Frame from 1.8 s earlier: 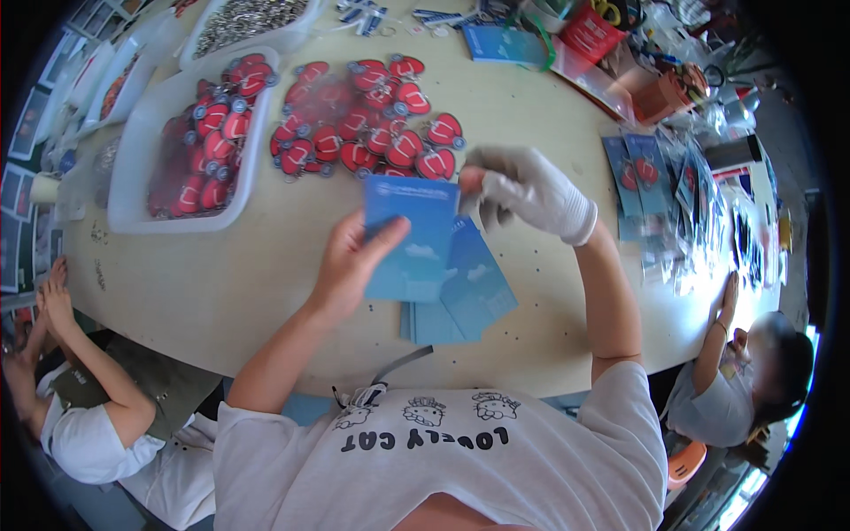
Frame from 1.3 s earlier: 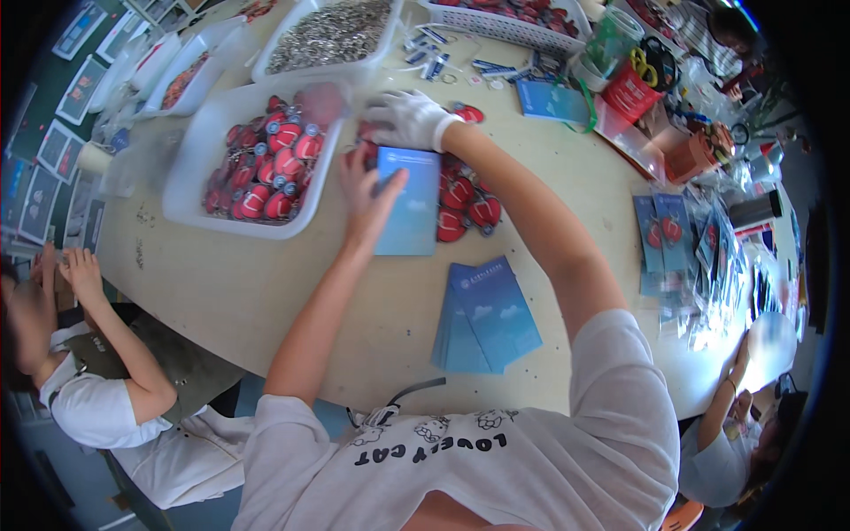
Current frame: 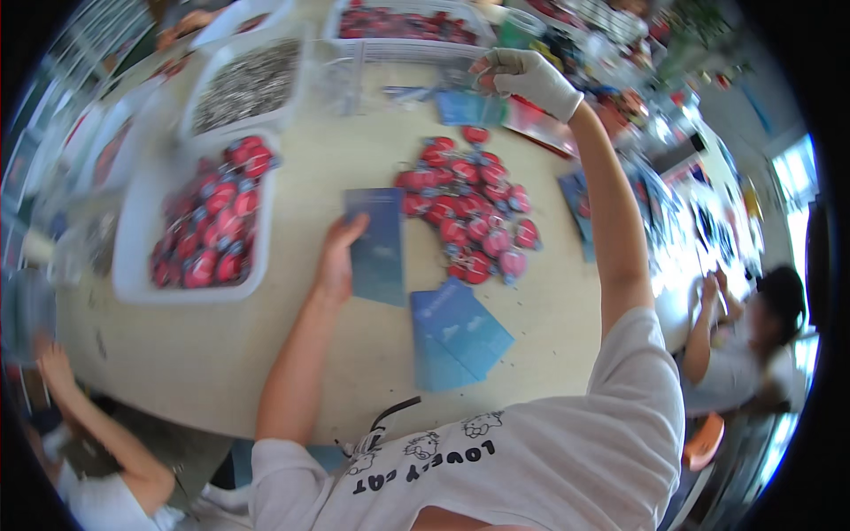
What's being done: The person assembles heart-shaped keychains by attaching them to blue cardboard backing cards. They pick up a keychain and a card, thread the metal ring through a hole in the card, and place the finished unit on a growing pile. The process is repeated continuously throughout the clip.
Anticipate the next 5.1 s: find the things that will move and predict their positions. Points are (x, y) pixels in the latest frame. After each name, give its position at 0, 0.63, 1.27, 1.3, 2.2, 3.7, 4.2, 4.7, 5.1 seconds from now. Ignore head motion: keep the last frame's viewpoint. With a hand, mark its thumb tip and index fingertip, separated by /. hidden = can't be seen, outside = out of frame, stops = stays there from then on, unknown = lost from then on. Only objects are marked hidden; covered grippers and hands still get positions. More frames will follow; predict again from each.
clear plastic bag: (398, 82) (572, 134) hidden hidden hidden hidden hidden hidden hidden
blue backing card: (376, 246) (378, 235) (378, 227) (382, 227) (393, 232) (436, 254) (442, 258) (442, 245) (459, 246)
red heart keychain: (474, 134) (474, 134) (474, 134) (474, 134) (487, 135) (463, 229) (464, 235) (456, 242) (448, 256)
left hand: (361, 212)/(383, 211) (341, 208)/(366, 206) (341, 206)/(355, 198) (343, 205)/(355, 197) (367, 210)/(375, 202) (444, 217)/(447, 206) (436, 219)/(438, 202) (424, 213)/(428, 198) (428, 215)/(434, 199)
right hand: (496, 83)/(480, 70) (571, 121)/(571, 113) (535, 149)/(538, 134) (523, 161)/(523, 144) (472, 132)/(490, 124) (480, 207)/(455, 202) (482, 215)/(451, 202) (469, 221)/(459, 203) (464, 207)/(474, 177)

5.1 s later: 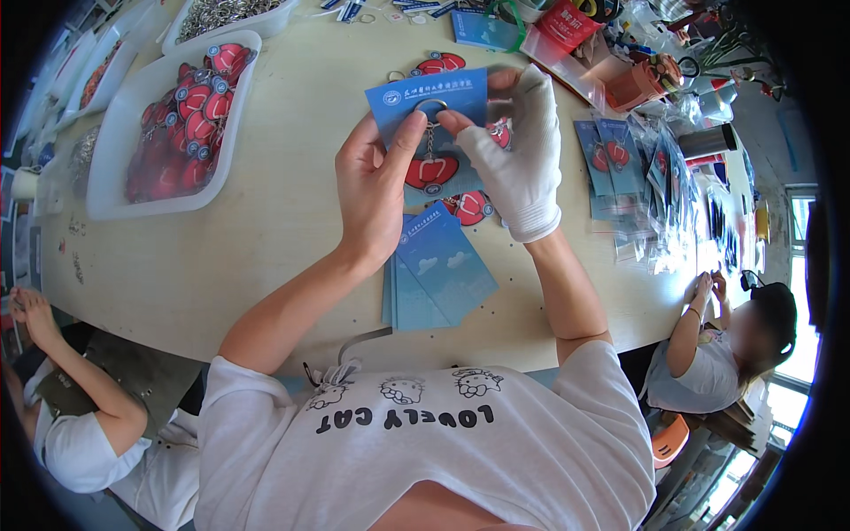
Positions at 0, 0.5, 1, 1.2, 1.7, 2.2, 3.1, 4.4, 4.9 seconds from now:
blue backing card: (432, 138) (444, 149) (557, 116) (536, 157) stops
blue backing card: (445, 265) (445, 265) (445, 265) (439, 250) (451, 225) (471, 187) (457, 167) (578, 132) (564, 139)
red heart keychain: (432, 170) (439, 190) (534, 94) hidden hidden hidden hidden hidden hidden
red heart keychain: hidden hidden hidden hidden (517, 96) (491, 142) (439, 189) (566, 137) hidden
left hand: (416, 121)/(425, 105) (438, 133)/(441, 104) (431, 243)/(413, 204) (423, 231)/(412, 201) (433, 199)/(439, 186) (434, 135)/(456, 140) (456, 156)/(460, 143) (417, 229)/(401, 194) (408, 228)/(403, 192)
right hand: (460, 118)/(478, 85) (469, 130)/(471, 92) (553, 96)/(569, 79) (497, 130)/(512, 105) (528, 104)/(512, 91) (501, 153)/(495, 126) (502, 160)/(515, 123) (594, 116)/(602, 101) (508, 221)/(522, 185)

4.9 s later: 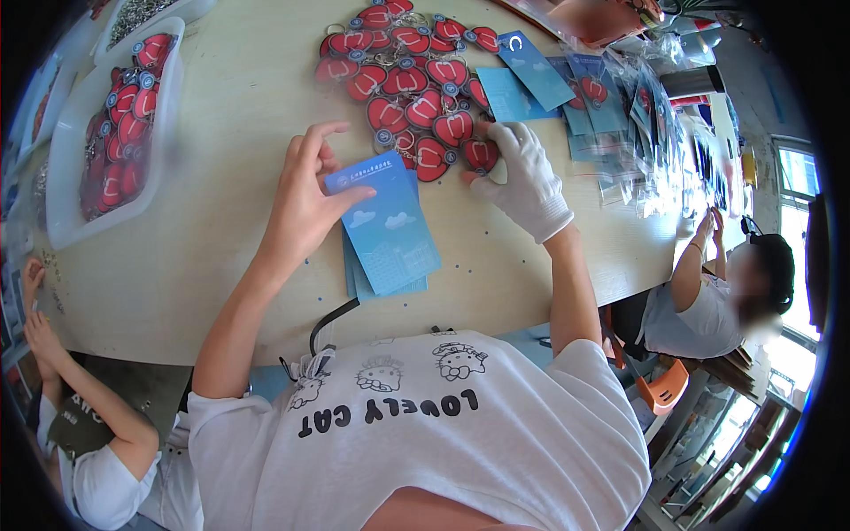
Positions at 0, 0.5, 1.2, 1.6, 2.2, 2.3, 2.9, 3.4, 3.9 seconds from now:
blue backing card: (382, 223) (372, 224) (417, 203) (416, 189) (393, 183) (395, 183) (406, 200) (514, 77) (514, 77)
blue backing card: hidden hidden hidden hidden hidden hidden hidden (429, 203) (407, 187)
red heart keychain: (479, 154) (520, 154) (443, 203) (447, 194) (426, 222) (434, 222) (407, 242) (496, 61) (496, 61)
left hand: (363, 190)/(353, 151) (346, 178)/(336, 162) (384, 151)/(410, 155) (404, 184)/(412, 164) (391, 186)/(385, 171) (393, 187)/(386, 170) (395, 194)/(395, 170) (407, 216)/(381, 161) (391, 197)/(369, 161)
right hand: (477, 169)/(488, 128) (510, 149)/(508, 141) (446, 187)/(436, 162) (455, 175)/(450, 145) (415, 187)/(420, 183) (416, 183)/(425, 187) (435, 199)/(430, 158) (489, 110)/(503, 100) (461, 126)/(470, 121)

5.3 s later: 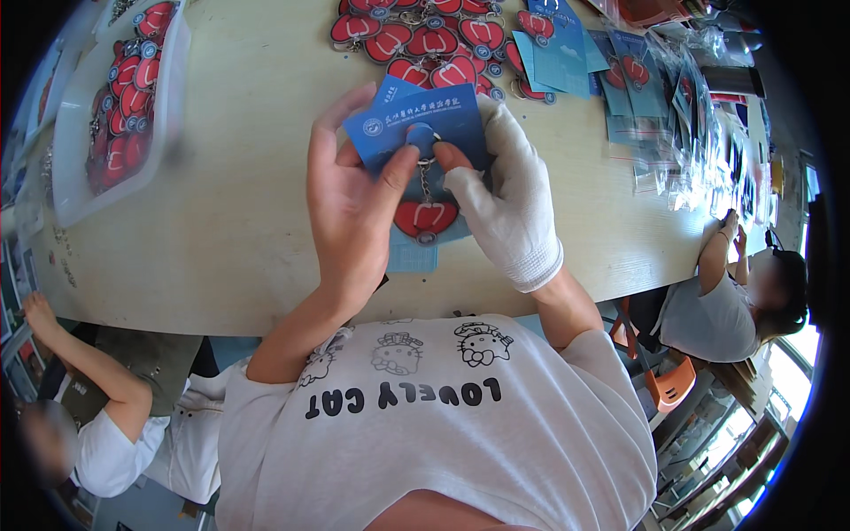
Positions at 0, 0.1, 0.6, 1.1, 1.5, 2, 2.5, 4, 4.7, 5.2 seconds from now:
blue backing card: (425, 159) (434, 171) (562, 51) (562, 51) (562, 51) (562, 51) (562, 51) hidden hidden hidden
blue backing card: (396, 88) (396, 88) (433, 137) (371, 188) (388, 185) (426, 142) (426, 139) (571, 53) stops
blue backing card: hidden hidden (434, 223) (434, 223) (434, 223) (434, 223) (434, 223) (434, 223) (404, 209) (401, 156)
red heart keychain: (425, 216) (431, 223) (528, 22) (528, 22) (528, 22) (528, 22) (528, 22) hidden hidden hidden
red heart keychain: hidden hidden hidden hidden (495, 134) (434, 152) (441, 138) (538, 43) stops
left hand: (417, 150)/(377, 93) (420, 159)/(380, 95) (395, 143)/(365, 117) (347, 131)/(347, 123) (364, 128)/(374, 125) (406, 117)/(407, 110) (407, 142)/(406, 118) (426, 201)/(417, 146) (399, 166)/(376, 137) (389, 118)/(371, 116)
right hand: (446, 167)/(462, 107) (461, 164)/(478, 107) (459, 64)/(476, 43) (503, 124)/(505, 109) (491, 131)/(497, 115) (465, 137)/(458, 114) (464, 157)/(491, 144) (445, 107)/(443, 75) (514, 144)/(518, 120) (524, 187)/(503, 173)

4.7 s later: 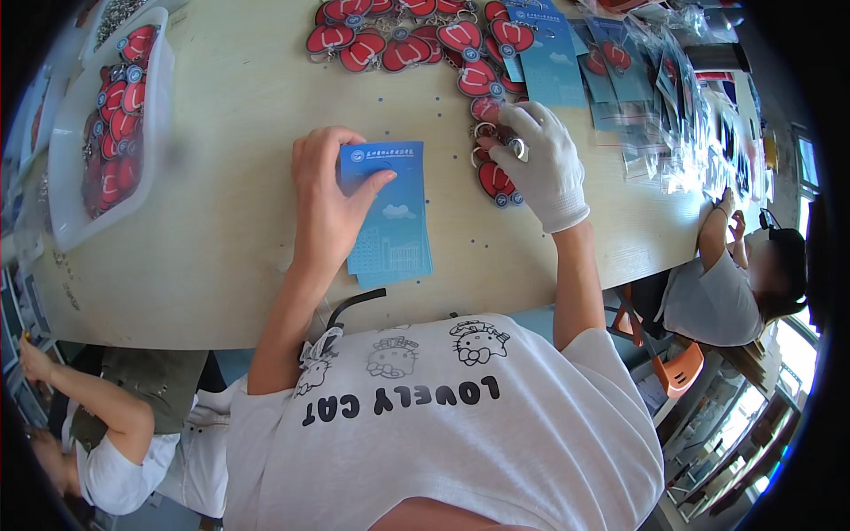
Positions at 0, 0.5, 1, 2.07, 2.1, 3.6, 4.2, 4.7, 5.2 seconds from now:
blue backing card: (388, 212) (375, 159) (396, 157) (415, 180) (415, 180) (562, 67) stops
blue backing card: hidden (390, 250) (390, 250) (390, 250) (390, 250) (408, 183) (404, 176) (361, 142) (350, 129)
red heart keychain: (498, 179) (495, 185) (413, 190) (417, 232) (417, 232) (588, 77) stops
red heart keychain: hidden (488, 119) hidden hidden hidden (427, 209) (428, 210) (394, 181) (388, 173)
left hand: (385, 171)/(359, 144) (368, 125)/(351, 124) (396, 149)/(392, 129) (423, 162)/(364, 85) (423, 164)/(361, 85) (408, 158)/(387, 127) (386, 154)/(383, 118) (343, 120)/(323, 90) (320, 112)/(294, 85)
right hand: (498, 141)/(500, 116) (507, 182)/(485, 170) (450, 139)/(449, 133) (454, 158)/(450, 97) (452, 161)/(453, 98) (436, 152)/(439, 136) (439, 160)/(472, 88) (442, 164)/(469, 76) (398, 192)/(434, 122)

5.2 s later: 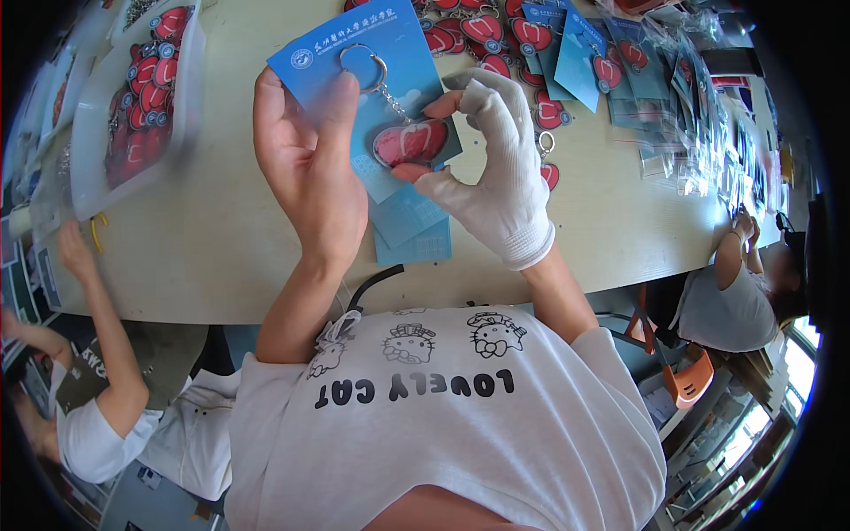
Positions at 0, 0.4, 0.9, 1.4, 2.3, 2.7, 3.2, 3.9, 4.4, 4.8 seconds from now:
blue backing card: (375, 96) (363, 79) (345, 81) (375, 89) (389, 103) (374, 87) (583, 33) (574, 3) stops
blue backing card: (406, 212) (406, 212) (406, 212) (406, 212) (406, 212) (406, 212) (406, 212) (383, 157) (425, 155) (435, 132)
red heart keychain: (409, 142) (428, 128) (382, 128) (412, 150) (426, 115) (420, 122) (584, 16) hidden hidden hidden
red heart keychain: hidden hidden hidden hidden hidden hidden (546, 176) (541, 177) (449, 203) (457, 173)
left hand: (347, 78)/(324, 54) (328, 74)/(308, 56) (308, 68)/(290, 52) (335, 82)/(349, 61) (392, 83)/(385, 60) (346, 78)/(347, 57) (400, 149)/(358, 94) (352, 141)/(339, 127) (418, 123)/(404, 114) (429, 125)/(428, 105)
right hand: (418, 165)/(455, 95) (446, 165)/(441, 155) (469, 126)/(462, 105) (402, 120)/(409, 63) (434, 85)/(436, 56) (444, 119)/(456, 65) (604, 30)/(610, 19) (542, 156)/(540, 148) (470, 128)/(467, 110) (468, 116)/(481, 88)

